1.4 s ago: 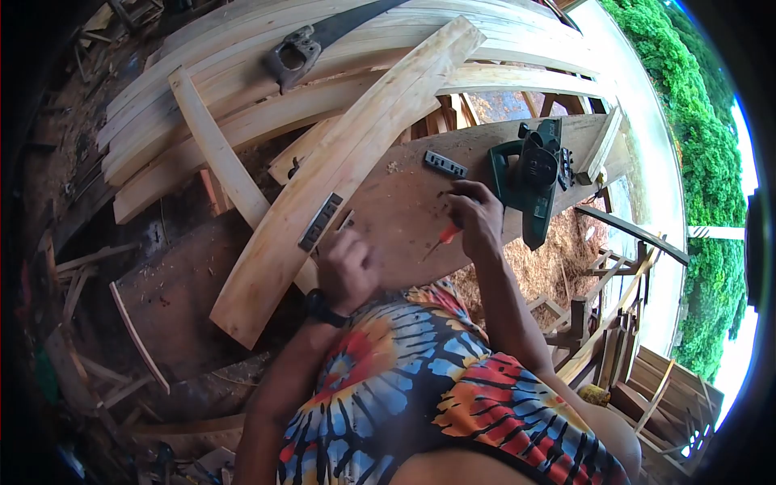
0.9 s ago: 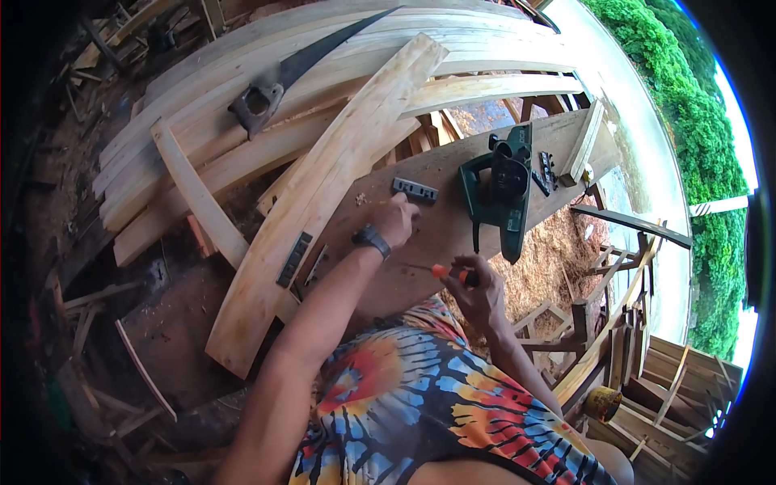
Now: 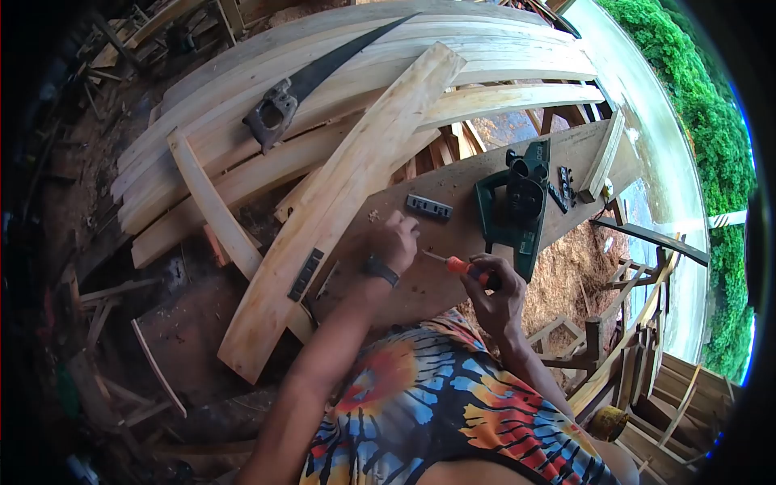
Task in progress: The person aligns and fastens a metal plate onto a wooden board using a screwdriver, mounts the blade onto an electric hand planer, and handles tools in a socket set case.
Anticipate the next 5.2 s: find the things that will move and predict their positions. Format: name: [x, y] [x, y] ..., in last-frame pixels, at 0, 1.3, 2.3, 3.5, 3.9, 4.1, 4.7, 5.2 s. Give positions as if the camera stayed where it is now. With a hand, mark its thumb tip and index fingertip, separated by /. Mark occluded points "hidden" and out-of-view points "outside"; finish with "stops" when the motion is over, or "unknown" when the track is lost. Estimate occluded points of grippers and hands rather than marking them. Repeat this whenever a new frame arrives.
orange-handled screwdriver: [458, 266] [443, 262] [434, 289] [418, 300] [405, 292] [397, 288] [390, 282] [404, 288]
left hand: [415, 231]/[413, 225] [379, 233]/[388, 233] [372, 246]/[382, 251] [388, 259]/[391, 270] [377, 257]/[380, 272] [370, 258]/[376, 274] [360, 275]/[363, 279] [344, 278]/[334, 273]
right hand: [464, 274]/[475, 265] [453, 285]/[460, 275] [449, 306]/[434, 284] [414, 310]/[406, 276] [401, 302]/[388, 267] [397, 297]/[383, 268] [396, 288]/[380, 272] [389, 282]/[370, 266]

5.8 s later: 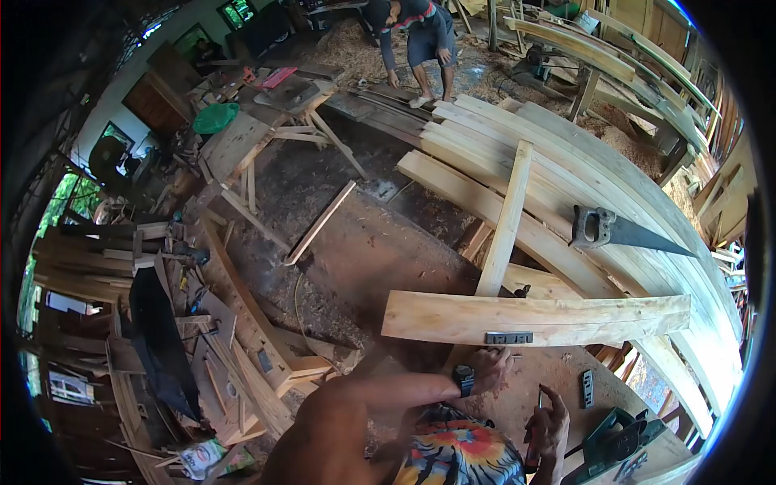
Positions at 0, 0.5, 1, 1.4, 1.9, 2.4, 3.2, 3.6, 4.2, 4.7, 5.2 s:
orange-handled screwdriver: [535, 426] [530, 432] [541, 421] [542, 400] [545, 389] [545, 382] [542, 371] [546, 366] [547, 361] [536, 346] [539, 348]
thin steel planer blade: [510, 355] [516, 364] [504, 342] [516, 336] [521, 335] [520, 332] hidden hidden hidden hidden hidden
left hand: [507, 364]/[503, 359] [511, 364]/[510, 361] [501, 353]/[502, 344] [502, 339]/[500, 334] [512, 344]/[508, 340] [513, 341]/[511, 341] [511, 347]/[509, 345] [510, 350]/[510, 346] [524, 349]/[522, 343] stops
right hand: [540, 410]/[540, 388] [534, 416]/[538, 395] [539, 405]/[539, 383] [539, 394]/[538, 375] [533, 366]/[527, 352] [532, 360]/[525, 347] [535, 350]/[525, 345] [533, 352]/[530, 346] [532, 347]/[537, 358] [541, 367]/[546, 349] [554, 358]/[553, 347]

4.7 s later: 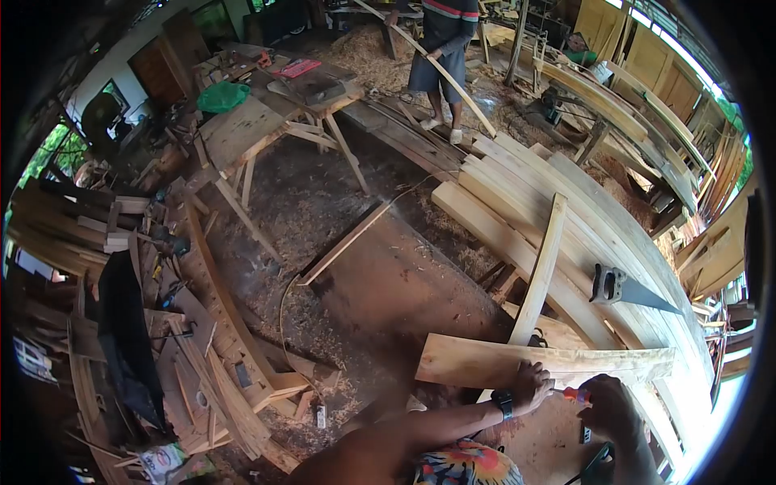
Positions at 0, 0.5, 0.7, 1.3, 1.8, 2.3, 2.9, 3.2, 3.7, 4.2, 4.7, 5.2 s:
orange-handled screwdriver: [574, 394] [574, 391] [575, 390] [574, 390] [571, 391] [571, 392] [571, 390] [570, 386] [581, 386] [574, 417] stops
left hand: [549, 393]/[548, 386] [547, 389]/[546, 385] [549, 387]/[548, 383] [548, 387]/[547, 385] [547, 388]/[546, 383] [547, 393]/[544, 389] [547, 389]/[545, 384] [546, 388]/[544, 383] [541, 385]/[541, 381] [515, 391]/[523, 377] stops
right hand: [577, 412]/[582, 397] [584, 404]/[586, 394] [583, 398]/[590, 391] [577, 392]/[589, 386] [573, 395]/[586, 392] [575, 395]/[591, 382] [577, 402]/[590, 385] [577, 399]/[589, 381] [596, 399]/[610, 390] [580, 421]/[584, 410] [554, 393]/[556, 377] [550, 393]/[554, 377]

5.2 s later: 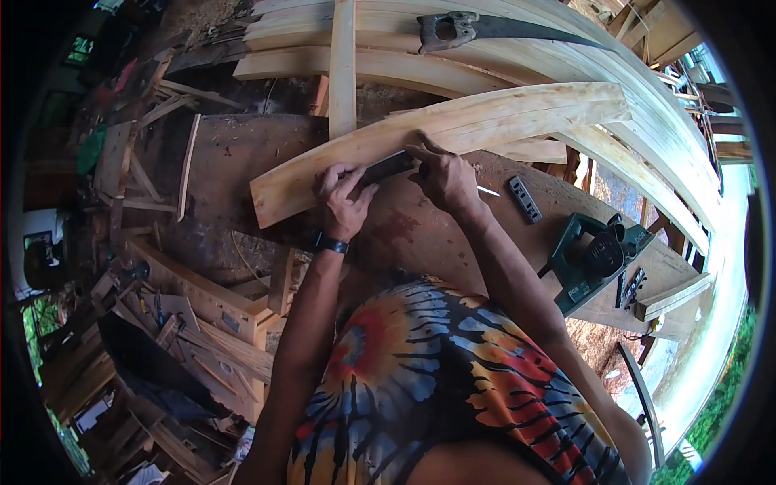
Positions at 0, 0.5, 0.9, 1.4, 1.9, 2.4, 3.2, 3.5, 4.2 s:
orange-handled screwdriver: [479, 188] [479, 188] [479, 188] [479, 188] [470, 206] hidden hidden hidden [423, 212]
left hand: [372, 185]/[364, 168] [377, 184]/[369, 166] [373, 185]/[369, 167] [373, 184]/[369, 170] [369, 190]/[356, 161] [366, 188]/[361, 166] [413, 210]/[422, 221] [407, 200]/[424, 216] [365, 171]/[383, 174]
right hand: [417, 172]/[408, 150] [410, 179]/[411, 153] [412, 174]/[414, 155] [407, 174]/[412, 154] [439, 198]/[460, 181] [506, 247]/[511, 247] [430, 223]/[429, 215] [414, 222]/[414, 213] [391, 240]/[422, 241]

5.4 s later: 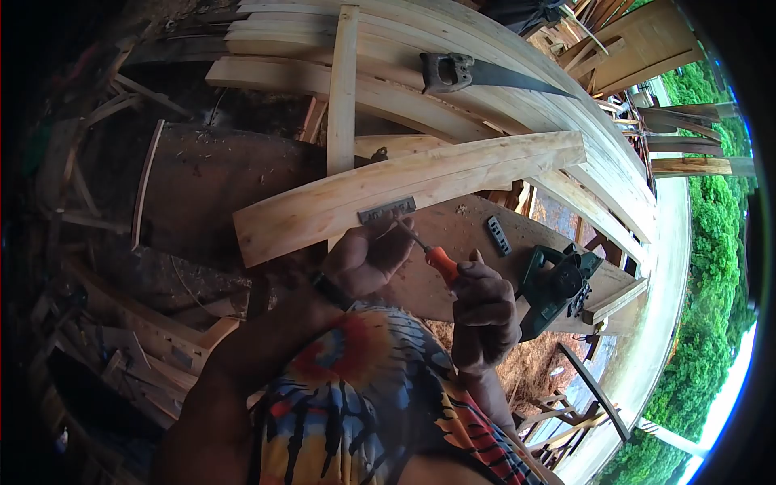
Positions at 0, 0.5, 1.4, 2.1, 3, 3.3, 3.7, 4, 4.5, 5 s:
orange-handled screwdriver: [439, 259] [421, 258] [411, 252] [391, 228] [366, 194] [362, 203] hidden hidden hidden [469, 270]
left hand: [384, 215]/[396, 212] [376, 215]/[389, 215] [373, 223]/[383, 219] [371, 224]/[385, 220] [375, 233]/[372, 222] [379, 216]/[377, 208] [371, 217]/[368, 212] [375, 224]/[374, 216] [368, 231]/[367, 223] [364, 232]/[371, 204]
right hand: [454, 310]/[461, 319] [431, 317]/[440, 315] [417, 286]/[439, 262] [406, 266]/[409, 235] [391, 209]/[404, 201] [386, 210]/[404, 180] [402, 216]/[406, 210] [399, 209]/[411, 200] [382, 195]/[414, 185] [451, 209]/[467, 216]

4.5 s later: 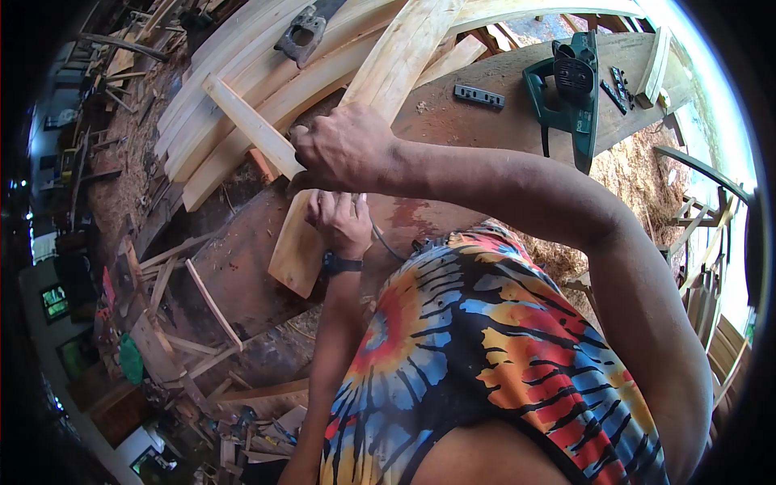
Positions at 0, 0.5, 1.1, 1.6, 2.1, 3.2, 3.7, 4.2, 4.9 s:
orange-handled screwdriver: hidden [445, 157] [430, 150] stops
left hand: [359, 197]/[352, 192] [352, 203]/[334, 180] [346, 203]/[338, 197] stops
right hand: [303, 177]/[319, 145] [402, 119]/[423, 110] [383, 145]/[373, 139] [380, 145]/[371, 140] [384, 148]/[373, 143] stops

